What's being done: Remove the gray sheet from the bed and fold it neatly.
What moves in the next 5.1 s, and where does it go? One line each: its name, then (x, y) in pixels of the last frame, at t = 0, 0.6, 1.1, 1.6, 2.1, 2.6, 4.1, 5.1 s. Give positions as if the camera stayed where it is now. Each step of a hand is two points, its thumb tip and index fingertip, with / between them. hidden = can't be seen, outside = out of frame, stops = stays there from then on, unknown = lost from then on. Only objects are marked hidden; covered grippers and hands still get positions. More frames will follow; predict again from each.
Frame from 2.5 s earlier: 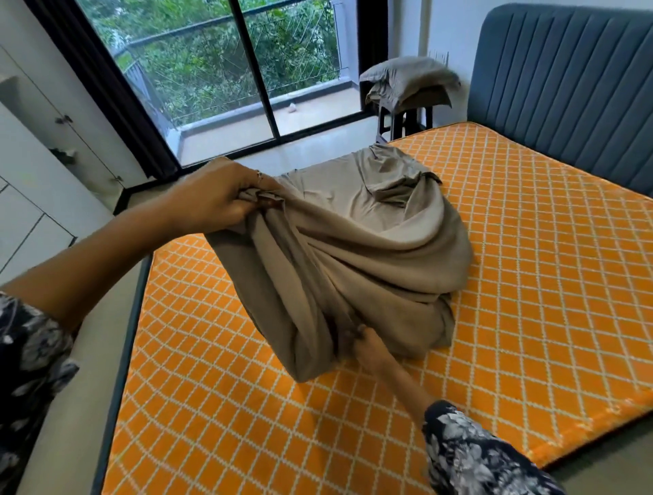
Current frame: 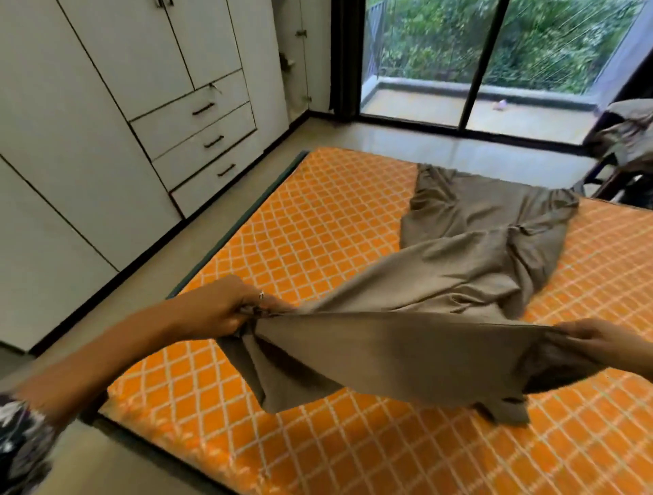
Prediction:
gray bed sheet: (439, 301) (445, 281) (475, 281) (454, 289) (475, 281) (453, 293) (473, 288) (400, 242)
left hand: (248, 306)/(280, 311) (276, 391)/(326, 397) (299, 361)/(344, 368) (274, 310)/(346, 304) (242, 283)/(310, 267) (227, 285)/(291, 262) (261, 291)/(342, 267) (233, 68)/(266, 38)
right hand: (540, 335)/(545, 349) (432, 319)/(418, 294) (375, 343)/(365, 357) (444, 214)/(438, 215) (414, 298)/(405, 291) (415, 267)/(403, 262) (410, 337)/(409, 337) outside

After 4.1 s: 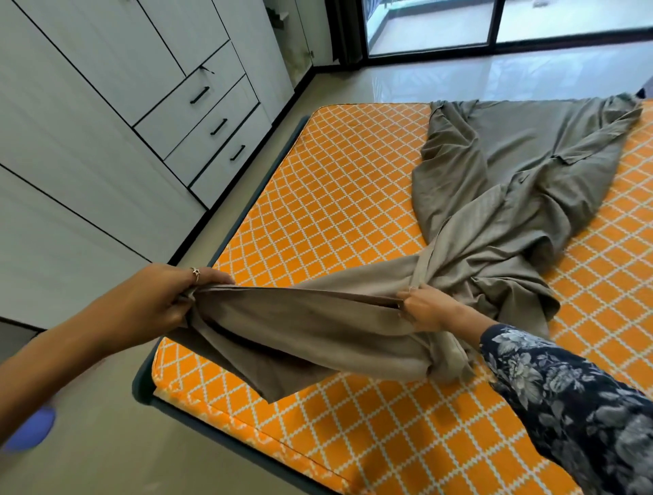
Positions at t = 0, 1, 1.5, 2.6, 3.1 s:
gray bed sheet: (449, 255) (307, 232) (264, 258) (302, 298) (321, 273)
left hand: (182, 302)/(249, 270) (71, 74)/(84, 29) (69, 119)/(89, 112) (270, 256)/(274, 243) (186, 297)/(211, 294)
right hand: (402, 309)/(404, 308) outside (570, 159)/(552, 134) (293, 227)/(297, 218) (416, 167)/(411, 197)

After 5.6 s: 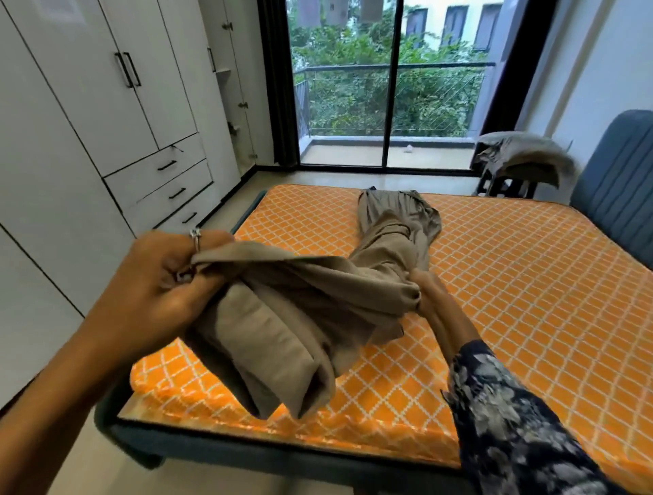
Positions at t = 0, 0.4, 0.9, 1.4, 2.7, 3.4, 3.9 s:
gray bed sheet: (326, 296) (316, 420) (330, 294) (334, 214) (306, 230) (340, 181) (331, 224)
left hand: (242, 254)/(239, 277) (189, 224)/(212, 227) (220, 120)/(219, 129) (268, 60)/(246, 71) (248, 92)/(249, 92) (258, 55)/(258, 53) (281, 88)/(289, 85)
right hand: (403, 277)/(400, 270) (485, 314)/(475, 323) (501, 267)/(485, 276) (423, 116)/(422, 134) (271, 310)/(274, 302) (380, 247)/(385, 242) (395, 222)/(401, 224)

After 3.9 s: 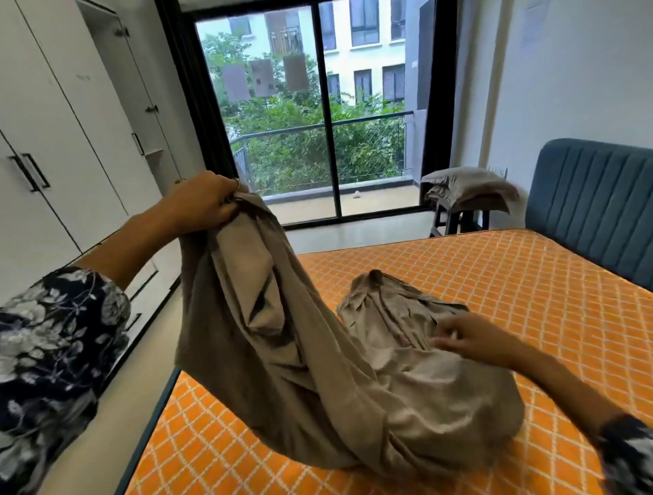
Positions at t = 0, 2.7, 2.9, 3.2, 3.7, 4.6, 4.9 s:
gray bed sheet: (347, 373) (473, 389) (472, 394) (444, 420) (447, 389) (425, 373) (403, 410)
left hand: (237, 199)/(247, 191) (298, 414)/(299, 408) outside outside outside outside outside/(305, 487)

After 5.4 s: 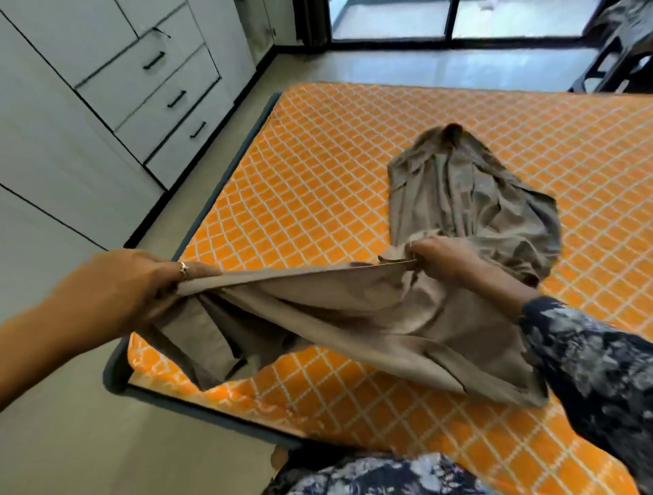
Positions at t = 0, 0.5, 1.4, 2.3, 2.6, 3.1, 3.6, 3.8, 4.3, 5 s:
gray bed sheet: (418, 286) (427, 279) (428, 281) (435, 287) (376, 282) (332, 157) (305, 112) (304, 151) (343, 240) (339, 245)
left hand: (178, 280)/(233, 246) (158, 293)/(191, 277) (174, 314)/(227, 281) (163, 310)/(223, 285) (127, 242)/(189, 216) outside outside outside outside/(42, 41) (189, 33)/(181, 59)
right hand: (421, 261)/(413, 258) (393, 331)/(379, 335) (376, 342)/(363, 335) (383, 361)/(384, 351) (444, 222)/(449, 221) outside outside outside outside outside

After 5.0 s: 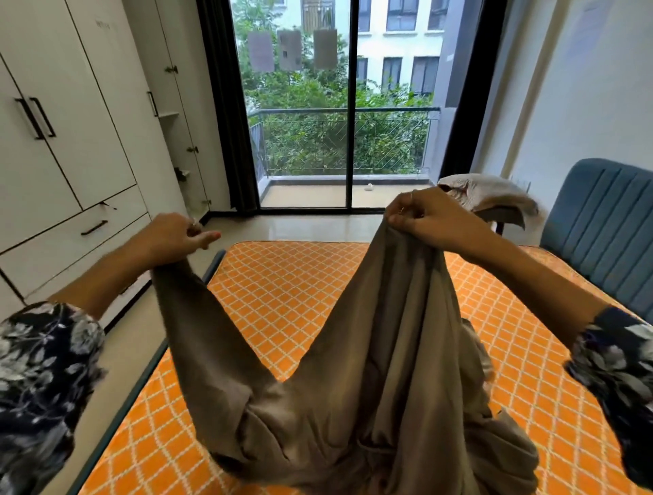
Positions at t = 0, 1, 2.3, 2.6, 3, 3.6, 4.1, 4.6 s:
gray bed sheet: (362, 393) (404, 399) (450, 439) (438, 381) (423, 395) (425, 401) (432, 410) (433, 417)
left hand: (217, 235)/(201, 250) (373, 299)/(342, 310) (362, 441)/(365, 432) (342, 359)/(360, 340) (308, 348)/(327, 339) (301, 386)/(328, 377) (310, 397)/(330, 388) (285, 415)/(323, 405)
right hand: (389, 220)/(380, 220) (408, 312)/(412, 307) (432, 433)/(430, 435) (413, 215)/(399, 211) (436, 290)/(424, 286) (388, 450)/(368, 449) outside/(358, 477) outside/(372, 494)

